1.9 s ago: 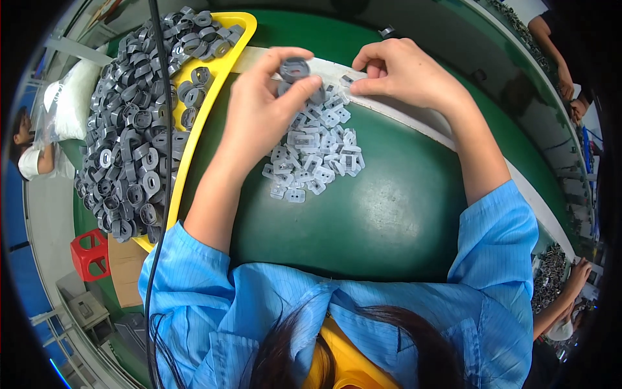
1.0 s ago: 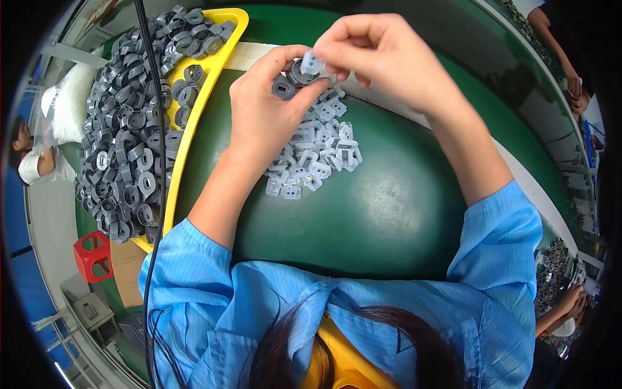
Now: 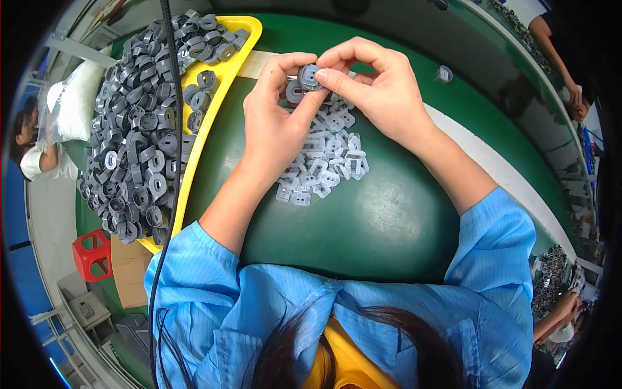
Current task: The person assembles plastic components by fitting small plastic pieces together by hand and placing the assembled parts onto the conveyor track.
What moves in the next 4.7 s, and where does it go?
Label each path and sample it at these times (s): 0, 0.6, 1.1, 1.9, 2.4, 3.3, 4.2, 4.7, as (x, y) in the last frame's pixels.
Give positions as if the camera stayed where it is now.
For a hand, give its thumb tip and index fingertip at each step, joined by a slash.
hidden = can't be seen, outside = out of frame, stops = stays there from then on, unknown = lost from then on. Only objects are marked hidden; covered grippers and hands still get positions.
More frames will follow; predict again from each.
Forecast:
dark gray oval plastic housing: (310, 77) (334, 84) (327, 84) (448, 107) (514, 135) stops
dark gray oval plastic housing: hidden (313, 102) (315, 91) (317, 76) (313, 73) (321, 83) (337, 72) (386, 49)
dark gray oval plastic housing: (294, 91) (299, 95) (304, 99) (290, 86) (287, 89) (306, 99) (310, 75) (297, 70)
small translucent plastic insert: (310, 77) (335, 84) (327, 85) hidden hidden hidden hidden hidden
small translucent plastic insert: hidden hidden hidden (357, 96) (366, 99) (325, 81) (336, 70) (386, 49)
left hand: (324, 89)/(310, 61) (335, 100)/(339, 69) (335, 104)/(334, 60) (319, 90)/(313, 66) (317, 88)/(307, 63) (331, 96)/(318, 74) (326, 88)/(313, 58) (307, 82)/(293, 50)
right hand: (325, 74)/(320, 67) (336, 81)/(333, 80) (335, 79)/(320, 64) (372, 71)/(378, 69) (381, 95)/(370, 89) (333, 80)/(342, 68) (339, 71)/(329, 56) (384, 49)/(385, 41)

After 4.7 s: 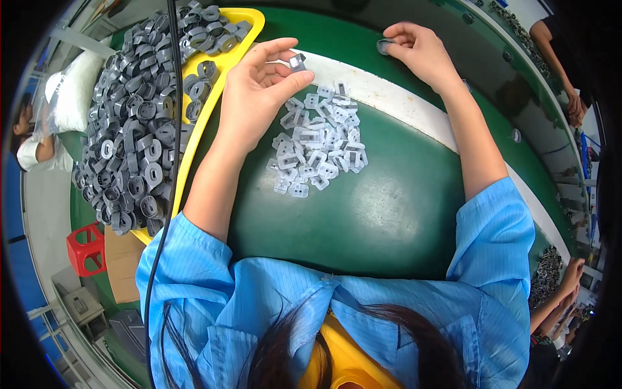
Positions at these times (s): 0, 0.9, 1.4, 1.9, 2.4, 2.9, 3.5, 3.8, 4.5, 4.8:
dark gray oval plastic housing: (385, 46) (462, 80) stops
dark gray oval plastic housing: (296, 63) (320, 73) (324, 81) (330, 79) (386, 34) hidden hidden hidden hidden hidden
dark gray oval plastic housing: hidden hidden hidden hidden hidden hidden hidden (295, 85) (317, 70) (324, 76)
small translucent plastic insert: (341, 89) (322, 74) (324, 79) (329, 79) (386, 34) hidden hidden hidden hidden hidden
small translucent plastic insert: hidden hidden hidden hidden hidden (316, 89) (339, 87) (320, 77) (319, 70) (326, 75)
left hand: (306, 75)/(293, 43) (334, 84)/(317, 62) (334, 90)/(328, 61) (331, 94)/(337, 64) (209, 60)/(192, 45) (213, 48)/(205, 38) (310, 89)/(303, 74) (292, 98)/(288, 70) (328, 83)/(313, 64) (335, 91)/(321, 66)
right hand: (384, 45)/(384, 37) (327, 75)/(330, 73) (330, 67)/(333, 63) (339, 81)/(332, 67) (385, 34)/(381, 25) (332, 81)/(321, 67) (342, 88)/(347, 80) (324, 77)/(325, 77) (325, 69)/(326, 63) (329, 75)/(322, 70)

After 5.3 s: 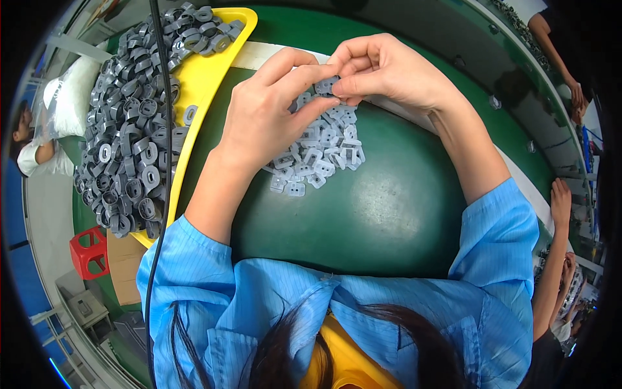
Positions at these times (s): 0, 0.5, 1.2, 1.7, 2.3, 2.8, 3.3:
dark gray oval plastic housing: (327, 86) (325, 78) (372, 42) (439, 64) stops
dark gray oval plastic housing: hidden hidden (286, 75) (301, 75) (300, 70) (310, 66) (323, 73)
dark gray oval plastic housing: hidden hidden (276, 87) (289, 80) (287, 74) (296, 74) (309, 76)
small translucent plastic insert: (327, 86) (325, 78) (372, 42) hidden hidden hidden hidden
small translucent plastic insert: hidden hidden (346, 98) (332, 83) (313, 65) (315, 65) (326, 71)
left hand: (329, 102)/(328, 73) (330, 95)/(325, 65) (294, 58)/(306, 54) (309, 88)/(303, 53) (312, 89)/(308, 51) (313, 88)/(309, 52) (322, 86)/(328, 55)
right hand: (336, 86)/(330, 82) (349, 54)/(332, 49) (372, 45)/(373, 36) (347, 100)/(349, 91) (322, 68)/(322, 71) (321, 69)/(330, 66) (323, 67)/(320, 67)

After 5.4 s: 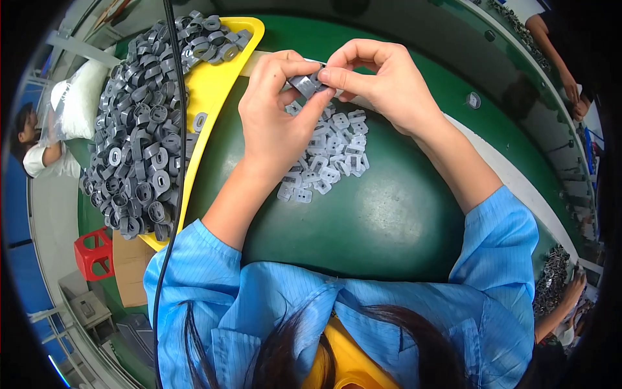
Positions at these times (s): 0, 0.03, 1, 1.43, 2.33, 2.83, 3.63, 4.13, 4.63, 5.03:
dark gray oval plastic housing: (317, 76) (319, 75) (331, 94) (346, 67) hidden hidden (510, 135) stops
dark gray oval plastic housing: (304, 86) (306, 84) (299, 92) (295, 96) (326, 77) (331, 80) (340, 86) (473, 102) stops
dark gray oval plastic housing: hidden hidden hidden hidden hidden hidden hidden (261, 91) (312, 51) (332, 63)
dark gray oval plastic housing: hidden hidden hidden hidden hidden hidden hidden hidden (298, 65) (314, 82)
small translucent plastic insert: (318, 75) (319, 74) (337, 69) (346, 67) hidden hidden hidden hidden hidden hidden
small translucent plastic insert: hidden hidden hidden hidden (339, 64) (332, 78) (341, 83) (376, 45) hidden hidden
small translucent plastic insert: hidden hidden hidden hidden (355, 115) (355, 115) (355, 115) (348, 113) (342, 87) (336, 61)
left hand: (329, 87)/(316, 63) (330, 87)/(318, 63) (333, 101)/(340, 79) (337, 89)/(307, 59) (327, 88)/(315, 45) (328, 90)/(338, 42) (345, 99)/(340, 37) (273, 120)/(247, 91) (299, 68)/(293, 64) (307, 70)/(317, 87)
right hand: (323, 77)/(327, 76) (322, 77)/(326, 76) (343, 93)/(337, 79) (348, 70)/(330, 54) (345, 63)/(346, 67) (331, 71)/(333, 68) (344, 77)/(322, 67) (355, 104)/(369, 93) (356, 109)/(367, 99) (341, 62)/(347, 58)

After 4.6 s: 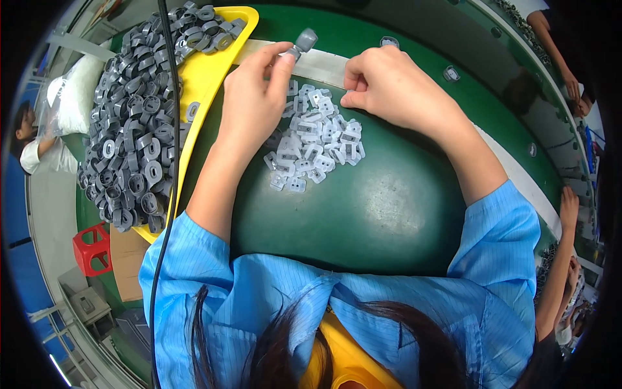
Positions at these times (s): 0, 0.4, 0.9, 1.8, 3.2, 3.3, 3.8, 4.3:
dark gray oval plastic housing: (306, 40) (325, 51) (328, 59) (321, 75) (377, 40) (378, 35) (439, 63) (439, 63)
dark gray oval plastic housing: (292, 54) (308, 71) (312, 75) hidden (268, 64) (272, 65) (282, 75) (309, 70)
small translucent plastic insert: (337, 76) (330, 50) (332, 60) (325, 76) (379, 40) hidden hidden hidden
small translucent plastic insert: hidden hidden hidden hidden hidden hidden (329, 81) (322, 57)
left hand: (293, 57)/(287, 54) (300, 59)/(311, 76) (301, 60)/(314, 72) (309, 64)/(318, 70) (284, 65)/(279, 51) (287, 63)/(280, 48) (301, 84)/(287, 60) (326, 87)/(311, 59)
right hand: (351, 98)/(362, 89) (334, 50)/(341, 47) (336, 54)/(339, 59) (327, 77)/(322, 67) (372, 39)/(375, 33) (375, 29)/(383, 18) (342, 75)/(339, 67) (327, 60)/(335, 62)

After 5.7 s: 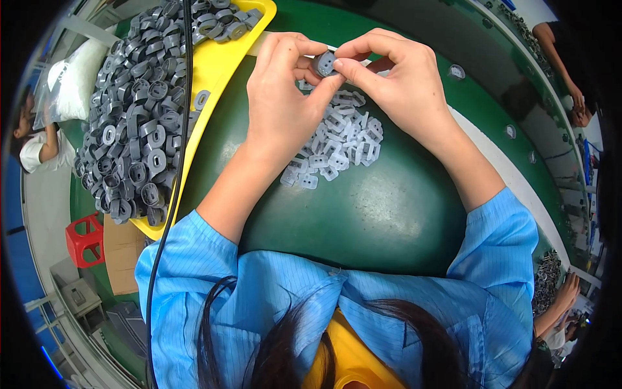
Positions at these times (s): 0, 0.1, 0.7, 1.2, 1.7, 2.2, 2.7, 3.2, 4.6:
dark gray oval plastic housing: (325, 64) (325, 67) (345, 80) (344, 78) (358, 72) (400, 44) (417, 46) stops
dark gray oval plastic housing: hidden hidden hidden hidden hidden (301, 119) (327, 65) (329, 63) (346, 81)
dark gray oval plastic housing: hidden hidden hidden hidden hidden (280, 112) (300, 71) (307, 82) (319, 90)
small translucent plastic insert: (326, 64) (326, 67) (343, 80) (341, 78) (355, 73) hidden hidden hidden hidden
small translucent plastic insert: hidden hidden hidden hidden hidden (355, 98) (362, 85) (334, 60) (346, 81)
left hand: (340, 75)/(324, 51) (340, 77)/(322, 52) (350, 91)/(344, 62) (343, 92)/(349, 61) (350, 90)/(352, 52) (283, 132)/(300, 98) (327, 77)/(321, 58) (336, 81)/(329, 50) (342, 93)/(345, 65)
right hand: (344, 65)/(343, 53) (342, 69)/(341, 61) (348, 74)/(342, 73) (352, 80)/(346, 68) (359, 71)/(350, 62) (383, 51)/(378, 37) (368, 95)/(360, 83) (338, 57)/(339, 55) (354, 86)/(339, 77)

